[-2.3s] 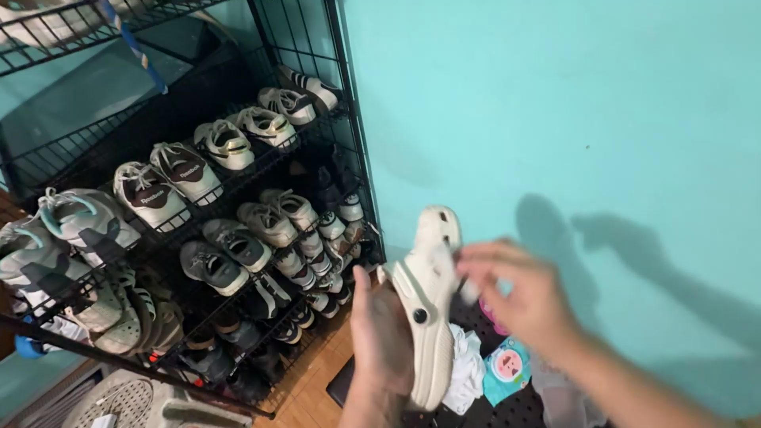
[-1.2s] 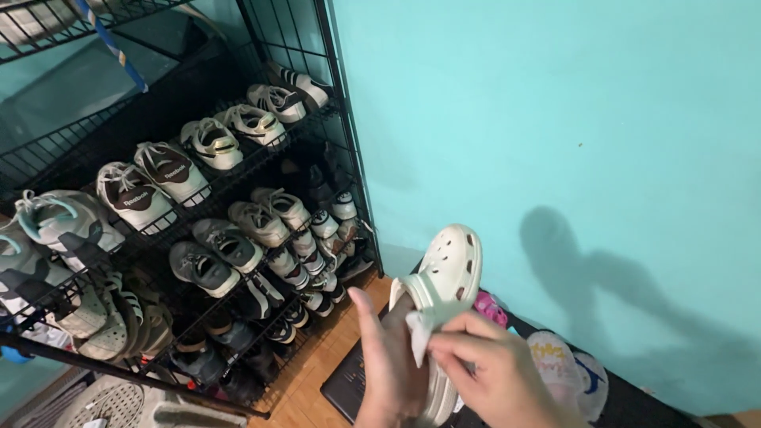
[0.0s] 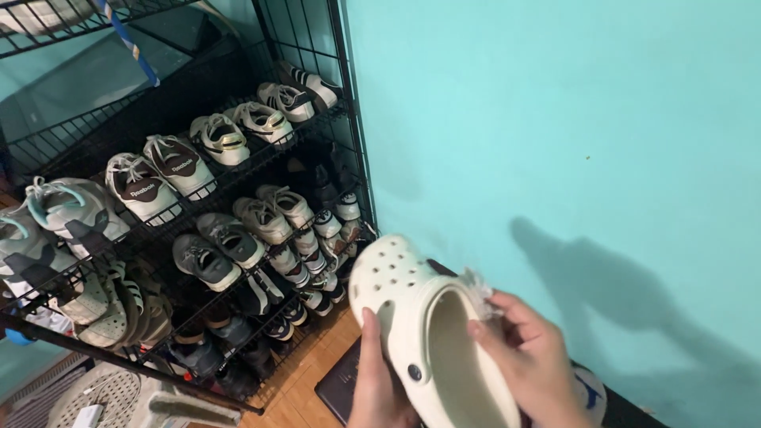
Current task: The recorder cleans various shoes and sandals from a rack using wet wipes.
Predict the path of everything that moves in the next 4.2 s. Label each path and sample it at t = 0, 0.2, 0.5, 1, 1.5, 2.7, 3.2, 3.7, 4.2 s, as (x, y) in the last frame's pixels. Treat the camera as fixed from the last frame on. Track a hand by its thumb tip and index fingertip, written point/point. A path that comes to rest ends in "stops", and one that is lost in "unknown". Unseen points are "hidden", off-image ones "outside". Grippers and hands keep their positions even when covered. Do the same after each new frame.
white clog: (426, 336) (418, 338) (435, 345) (432, 346) (431, 349) (390, 328) (378, 323) (373, 317) (400, 329)
soiled wet wipe: (478, 292) (491, 297) (451, 320) (412, 354) (415, 353) (409, 367) (414, 403) (413, 390) (478, 353)
left hand: (366, 309)/(408, 299) (357, 303)/(403, 292) (381, 309)/(432, 297) (385, 306)/(438, 306) (382, 302)/(438, 304) (364, 279)/(366, 278) (359, 288)/(343, 285) (346, 283)/(339, 281) (363, 300)/(401, 296)
right hand: (469, 323)/(474, 295) (498, 304)/(494, 285) (483, 316)/(468, 307) (435, 381)/(425, 379) (442, 381)/(432, 390) (431, 371)/(412, 358) (441, 416)/(428, 408) (433, 389)/(419, 376) (481, 377)/(476, 346)

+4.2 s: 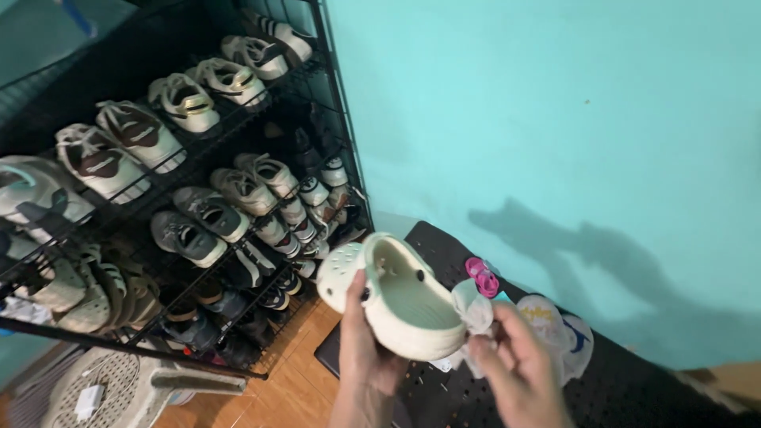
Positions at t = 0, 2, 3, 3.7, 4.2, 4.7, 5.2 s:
white clog: (392, 297) (300, 233) outside outside outside outside outside
soiled wet wipe: (473, 315) (378, 196) outside outside outside outside outside
left hand: (351, 270)/(392, 263) (296, 333)/(283, 274) outside outside outside outside outside
right hand: (477, 339)/(471, 308) (382, 187)/(371, 196) outside outside outside outside outside

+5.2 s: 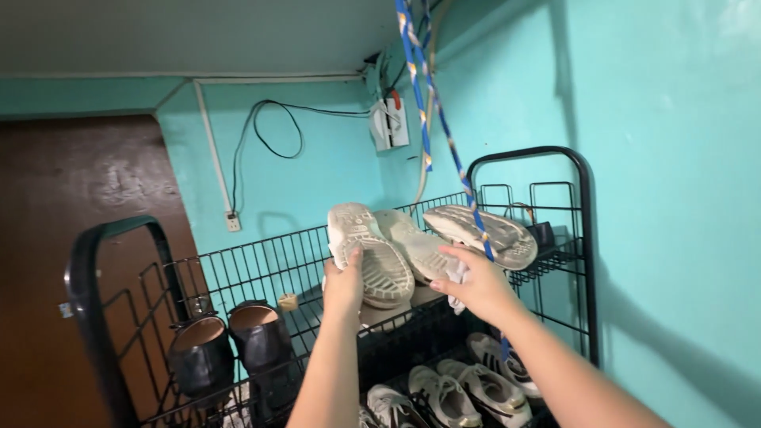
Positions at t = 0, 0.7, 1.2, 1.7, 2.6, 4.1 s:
white clog: (370, 256) (431, 266) hidden hidden hidden hidden
soiled wet wipe: (457, 285) outside outside hidden hidden hidden
left hand: (357, 248)/(340, 252) (612, 385)/(583, 321) unknown
right hand: (431, 289)/(441, 249) outside unknown

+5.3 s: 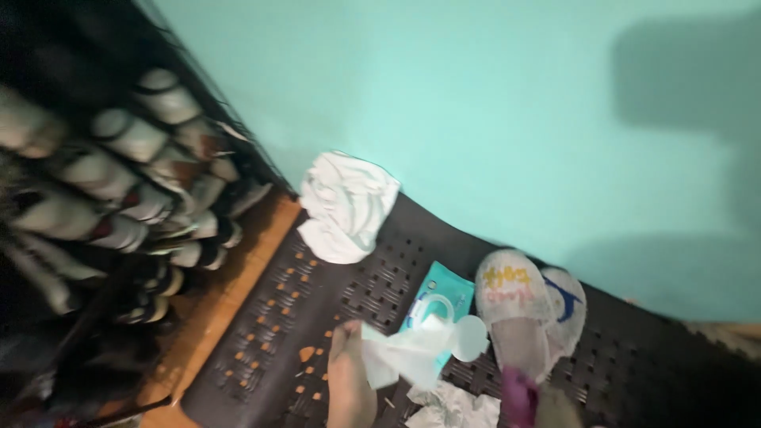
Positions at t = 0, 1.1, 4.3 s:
small bright pink sandal: (517, 398) (84, 402) hidden
clean white wet wipe: (404, 353) outside hidden
left hand: (359, 327)/(366, 321) (101, 419)/(125, 409) outside
right hand: (540, 362)/(538, 354) (115, 407)/(133, 382) unknown

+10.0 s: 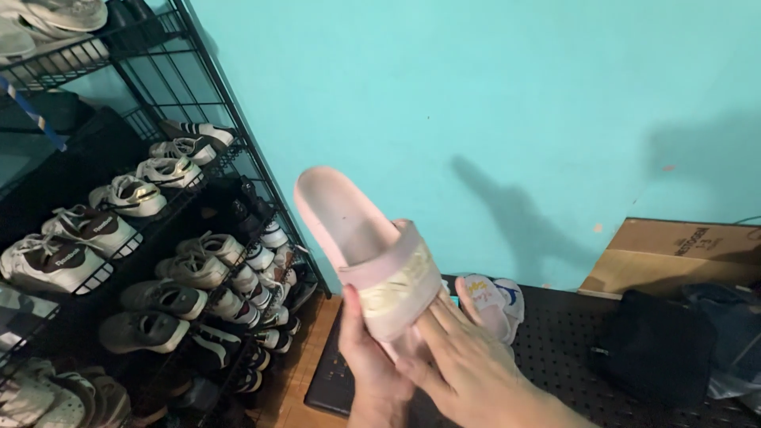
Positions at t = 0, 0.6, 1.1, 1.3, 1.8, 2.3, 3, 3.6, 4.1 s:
clean white wet wipe: (410, 341) (414, 336) (403, 343) (429, 323) (420, 394) (496, 334) (463, 368) (448, 382) (435, 375)
pale pink slide with gold lettering: (375, 264) (371, 269) (358, 267) (359, 269) (368, 282) (385, 290) (404, 299) (414, 300) (406, 300)
left hand: (343, 292)/(395, 263) (341, 298)/(388, 267) (325, 292)/(371, 255) (328, 297)/(374, 259) (328, 300)/(376, 260) (341, 301)/(394, 264) (361, 306)/(411, 277) (378, 308)/(425, 286) (369, 311)/(415, 288)
right hand: (401, 384)/(410, 297) (398, 376)/(409, 306) (410, 389)/(408, 341) (407, 385)/(416, 334) (450, 415)/(439, 401) (508, 327)/(509, 300) (483, 375)/(472, 380) (462, 380)/(453, 361) (445, 375)/(432, 355)

